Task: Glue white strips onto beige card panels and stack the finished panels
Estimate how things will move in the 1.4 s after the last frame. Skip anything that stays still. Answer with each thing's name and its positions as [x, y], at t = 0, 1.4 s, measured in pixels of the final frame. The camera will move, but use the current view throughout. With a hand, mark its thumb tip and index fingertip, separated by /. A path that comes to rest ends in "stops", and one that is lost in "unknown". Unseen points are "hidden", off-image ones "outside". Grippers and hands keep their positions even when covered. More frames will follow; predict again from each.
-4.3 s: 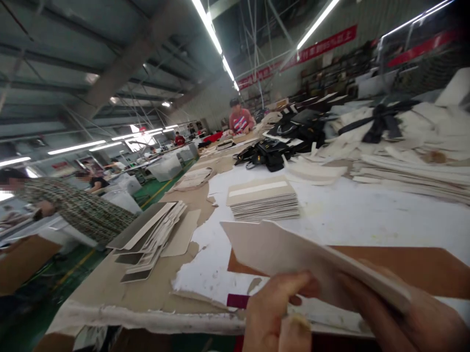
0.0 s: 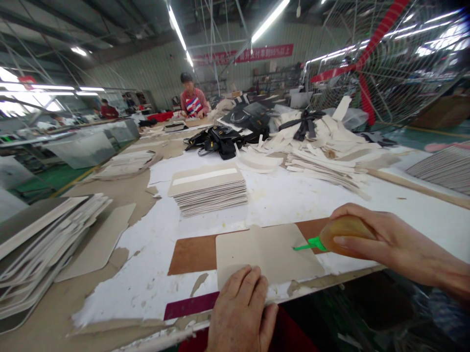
amber glue bottle with green nozzle: [347, 237] [278, 242]
right hand: [328, 233]/[331, 232] [269, 242]/[273, 235]

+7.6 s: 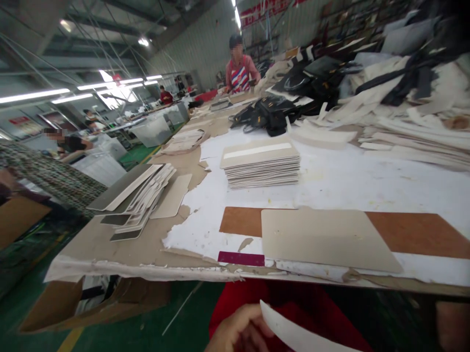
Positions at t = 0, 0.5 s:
white strip: [312, 341] [327, 273]
left hand: outside/[271, 325] [262, 268]/[260, 298]

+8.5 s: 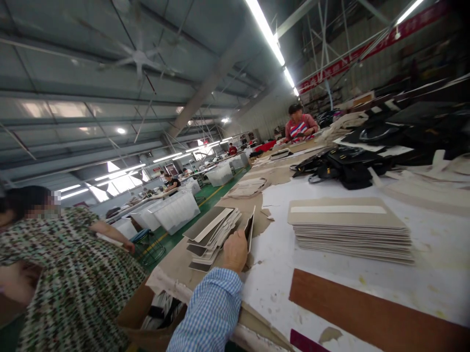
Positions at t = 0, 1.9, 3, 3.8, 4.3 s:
beige card panel: [250, 230] outside outside outside outside
left hand: [247, 243]/[242, 237] [344, 309]/[338, 300] [364, 331]/[338, 289] [355, 322]/[342, 297] outside

